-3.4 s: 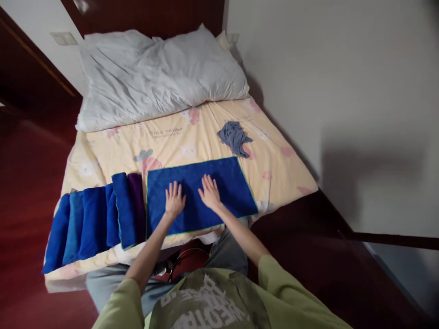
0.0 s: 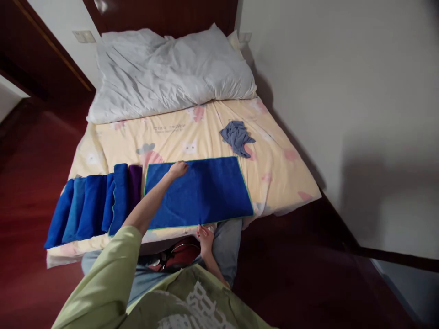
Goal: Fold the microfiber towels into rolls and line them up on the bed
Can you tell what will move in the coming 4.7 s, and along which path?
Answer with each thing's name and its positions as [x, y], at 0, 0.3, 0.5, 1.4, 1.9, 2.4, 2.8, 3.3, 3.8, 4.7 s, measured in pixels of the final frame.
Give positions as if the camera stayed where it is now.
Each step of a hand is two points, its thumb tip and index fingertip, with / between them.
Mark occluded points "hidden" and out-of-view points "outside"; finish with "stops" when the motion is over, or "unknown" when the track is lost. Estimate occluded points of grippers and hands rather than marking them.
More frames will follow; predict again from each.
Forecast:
blue microfiber towel with green trim: [198, 192] [197, 190] [197, 191] [197, 188] [201, 193] [190, 174] [154, 164] [149, 174] [158, 213] [185, 182]
left hand: [187, 167]/[188, 169] [195, 163]/[194, 160] [197, 162]/[196, 162] [195, 156]/[196, 153] [185, 141]/[182, 141] [108, 123]/[107, 116] [22, 107]/[21, 100] [1, 126]/outside [2, 173]/[15, 151] [126, 159]/[124, 158]
right hand: [198, 225]/[196, 229] [198, 225]/[197, 231] [198, 224]/[197, 232] [200, 222]/[200, 233] [236, 222]/[235, 223] [299, 157]/[289, 154] [297, 97]/[290, 98] [286, 114]/[297, 100] [321, 190]/[319, 178] [246, 153]/[244, 153]

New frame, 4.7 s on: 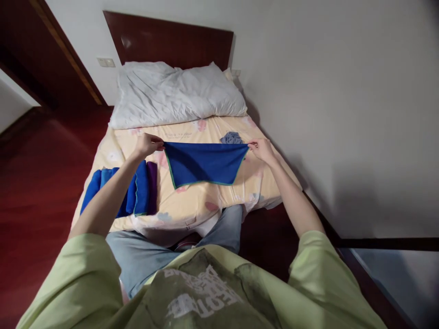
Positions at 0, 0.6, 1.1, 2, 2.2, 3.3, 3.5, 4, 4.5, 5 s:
blue microfiber towel with green trim: [204, 164] [201, 183] [202, 188] stops
left hand: [166, 143]/[164, 143] [167, 202]/[173, 203] [168, 215]/[172, 215] [171, 217]/[178, 215] [169, 218]/[175, 215] [172, 215]/[177, 210] [171, 214]/[175, 210] [170, 211]/[172, 209] [170, 205]/[169, 205] [170, 204]/[169, 205]
right hand: [247, 144]/[245, 145] [235, 197]/[232, 199] [236, 207]/[233, 206] [235, 206]/[231, 206] [235, 206]/[230, 207] [235, 207]/[226, 201] [235, 207]/[226, 201] [234, 202]/[229, 200] [231, 194]/[234, 201] [232, 197]/[232, 199]

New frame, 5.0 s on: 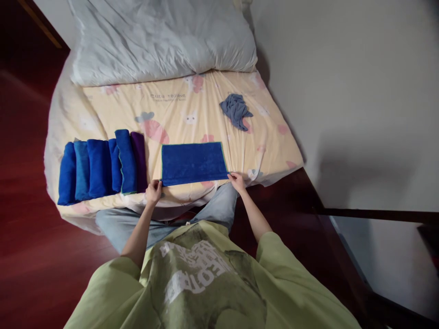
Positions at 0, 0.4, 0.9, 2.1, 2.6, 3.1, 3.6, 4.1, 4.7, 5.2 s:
blue microfiber towel with green trim: [194, 164] [194, 163] [194, 163] [193, 163] [194, 171] [194, 168] [193, 167] [193, 167] [193, 166] [194, 173]
left hand: [160, 182]/[160, 182] [161, 182]/[160, 183] [162, 183]/[161, 184] [164, 188]/[169, 182] [160, 194]/[164, 190] [160, 184]/[160, 183] [160, 181]/[159, 181] [161, 181]/[159, 181] [165, 189]/[170, 182] [162, 194]/[168, 190]
right hand: [228, 174]/[228, 176] [227, 175]/[228, 176] [227, 175]/[229, 176] [228, 178]/[222, 174] [231, 183]/[226, 180] [228, 174]/[228, 175] [227, 172]/[227, 175] [226, 173]/[227, 174] [226, 180]/[220, 175] [229, 184]/[223, 181]

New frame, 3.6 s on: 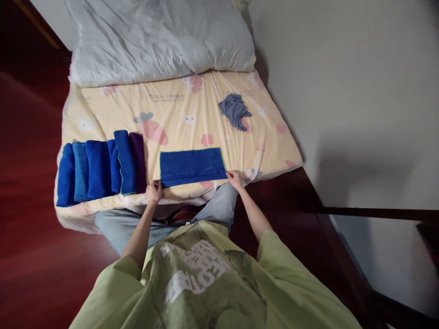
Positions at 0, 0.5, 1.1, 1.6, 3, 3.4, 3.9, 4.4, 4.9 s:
left hand: [160, 182]/[159, 182] [161, 182]/[158, 182] [165, 190]/[169, 183] [162, 195]/[168, 190] [161, 181]/[159, 181] [164, 187]/[167, 181] [163, 187]/[168, 182] [160, 189]/[162, 185] [159, 183]/[158, 181]
right hand: [226, 173]/[226, 175] [226, 173]/[226, 174] [225, 180]/[220, 175] [229, 185]/[222, 181] [224, 173]/[225, 174] [225, 178]/[219, 174] [224, 179]/[220, 175] [225, 178]/[222, 175] [224, 170]/[223, 172]

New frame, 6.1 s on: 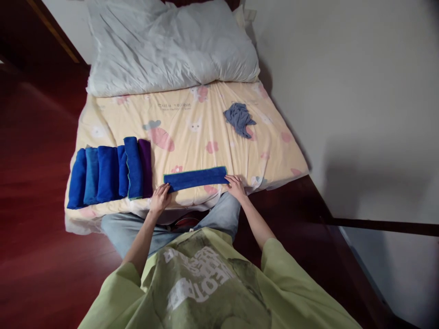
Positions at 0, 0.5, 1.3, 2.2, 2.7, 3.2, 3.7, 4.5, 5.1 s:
blue microfiber towel with green trim: [196, 179] [196, 176] [197, 173] [201, 175] [137, 185] [132, 179] [131, 180] [125, 172] [121, 172]
left hand: [169, 194]/[172, 186] [164, 184]/[167, 180] [164, 176]/[163, 174] [164, 173]/[169, 171] [124, 143]/[129, 145] [127, 144]/[130, 146] [128, 143]/[131, 145] [121, 197]/[118, 193] [122, 197]/[119, 196]
right hand: [228, 184]/[223, 177] [227, 175]/[226, 173] [224, 166]/[225, 168] [227, 174]/[222, 172] [140, 218]/[140, 220] [128, 208]/[131, 210] [126, 210]/[126, 211] [136, 198]/[132, 194] [148, 207]/[142, 203]

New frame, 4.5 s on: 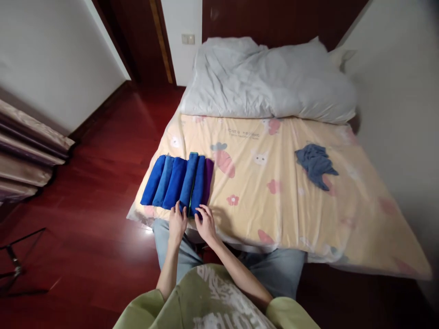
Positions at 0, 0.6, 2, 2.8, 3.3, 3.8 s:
gray-blue microfiber towel: [316, 164] [316, 164] [316, 164] [295, 189] [276, 212] [259, 224]
left hand: [184, 208]/[181, 202] [184, 209]/[181, 205] [255, 216]/[253, 215] [256, 221]/[254, 220] [241, 252]/[243, 251] [215, 278]/[216, 270]
right hand: [196, 216]/[193, 209] [203, 228]/[199, 222] [321, 198]/[323, 195] unknown

